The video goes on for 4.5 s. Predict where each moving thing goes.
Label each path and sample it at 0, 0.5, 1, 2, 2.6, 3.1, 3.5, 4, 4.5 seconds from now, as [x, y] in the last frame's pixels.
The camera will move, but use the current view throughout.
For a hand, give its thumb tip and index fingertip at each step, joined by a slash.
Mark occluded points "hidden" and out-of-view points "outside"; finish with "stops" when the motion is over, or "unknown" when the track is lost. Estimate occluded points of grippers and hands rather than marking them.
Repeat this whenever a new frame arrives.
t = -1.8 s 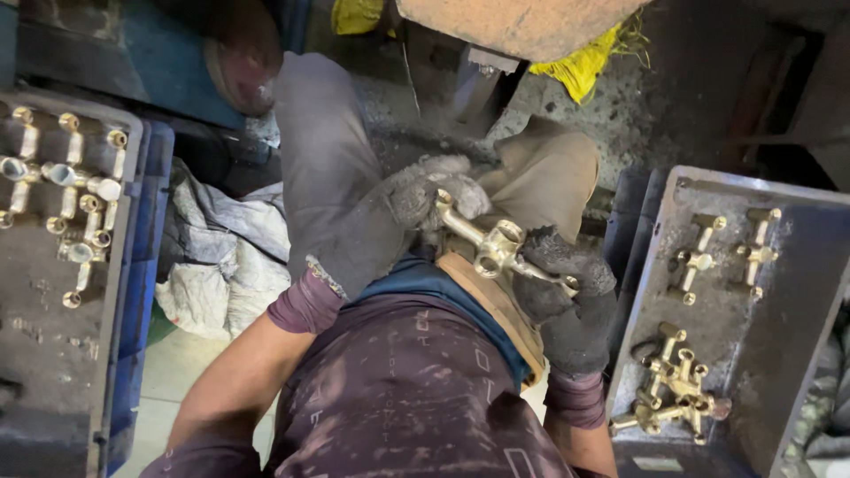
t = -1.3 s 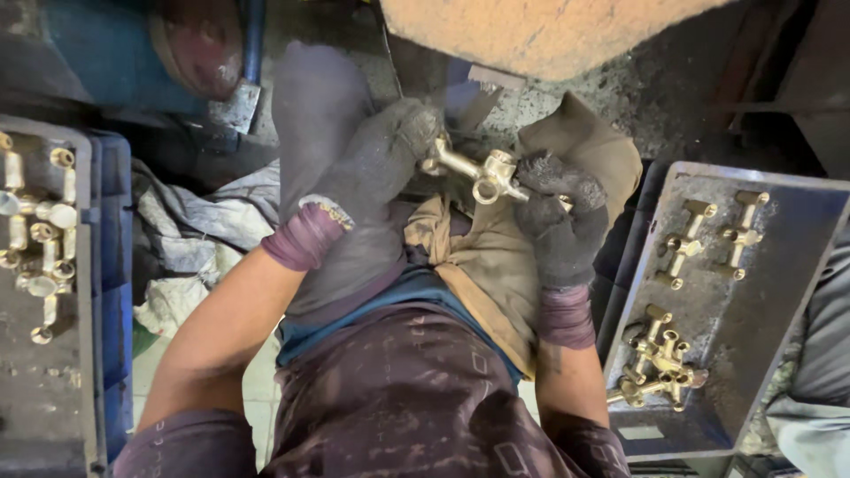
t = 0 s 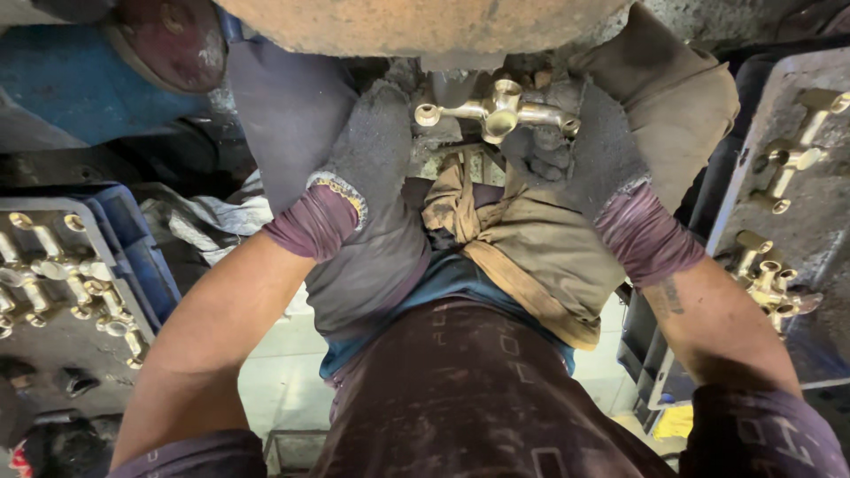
brass faucet body: [501, 113] [481, 114] [549, 272] [521, 338] [419, 124] [400, 113] [394, 116] [415, 187] [466, 334]
dirty grey rag: [425, 143] [419, 128] [445, 238] [444, 313] [349, 132] [343, 145] [341, 150] hidden hidden
left hand: [400, 138]/[401, 97] [389, 143]/[388, 91] [435, 228]/[462, 195] [426, 287]/[438, 254] [326, 141]/[327, 99] [325, 139]/[324, 110] [335, 148]/[325, 108] [327, 168]/[351, 172] [425, 398]/[391, 348]
right hand: [576, 96]/[539, 115] [542, 95]/[522, 115] [554, 289]/[574, 270] [564, 341]/[577, 325] [509, 89]/[475, 98] [495, 100]/[463, 113] [478, 96]/[458, 134] [507, 146]/[463, 168] [487, 307]/[483, 283]

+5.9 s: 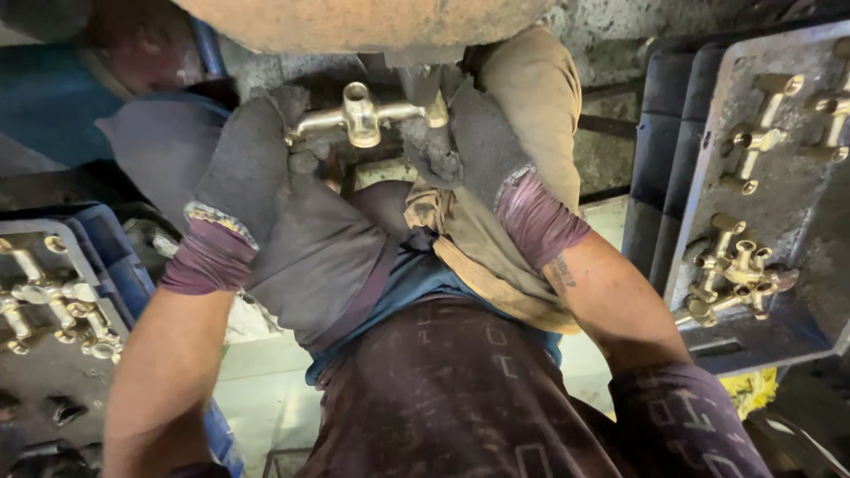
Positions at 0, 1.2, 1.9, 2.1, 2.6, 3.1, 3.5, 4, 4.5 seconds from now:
brass faucet body: [360, 116] [417, 274] [496, 319] [549, 333] [560, 324] [517, 329] [483, 289] [458, 179] [461, 110]
dirty grey rag: hidden hidden [435, 271] [541, 232] [574, 180] [457, 238] [410, 226] [383, 153] [392, 138]
left hand: [279, 114]/[289, 101] [348, 299]/[333, 260] [400, 278]/[427, 254] [477, 232]/[495, 190] [509, 223]/[523, 178] [423, 222]/[463, 234] [395, 219]/[418, 235] [368, 140]/[389, 125] [388, 132]/[383, 96]
right hand: [448, 104]/[447, 80] [477, 238]/[476, 220] [529, 356]/[548, 312] [527, 371]/[559, 346] [528, 382]/[569, 376] [542, 411]/[573, 386] [531, 349]/[554, 324] [529, 179]/[525, 162] [487, 108]/[509, 75]

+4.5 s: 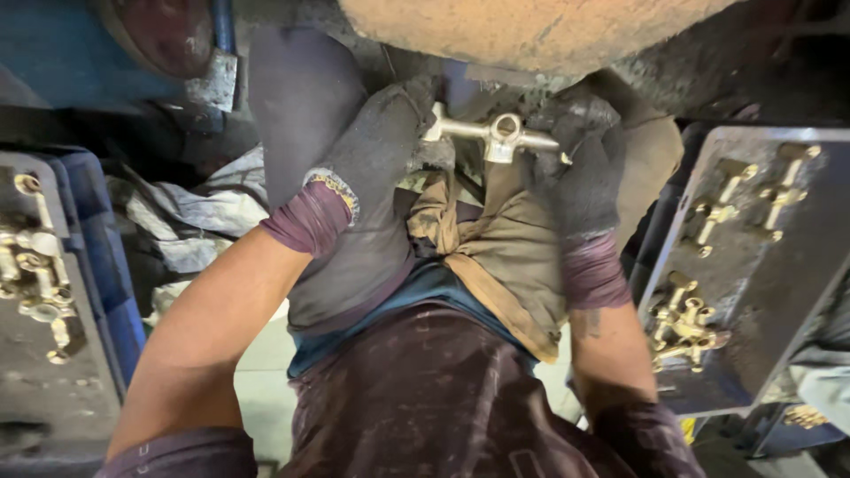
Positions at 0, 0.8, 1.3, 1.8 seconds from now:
brass faucet body: [502, 135] [494, 125] [488, 128] [547, 314]
dirty grey rag: [430, 149] [421, 149] [416, 150] [474, 312]
left hand: [428, 142]/[430, 109] [418, 116]/[436, 122] [415, 117]/[423, 128] [419, 231]/[451, 212]
right hand: [526, 139]/[553, 114] [548, 98]/[529, 119] [544, 105]/[534, 133] [565, 310]/[580, 291]

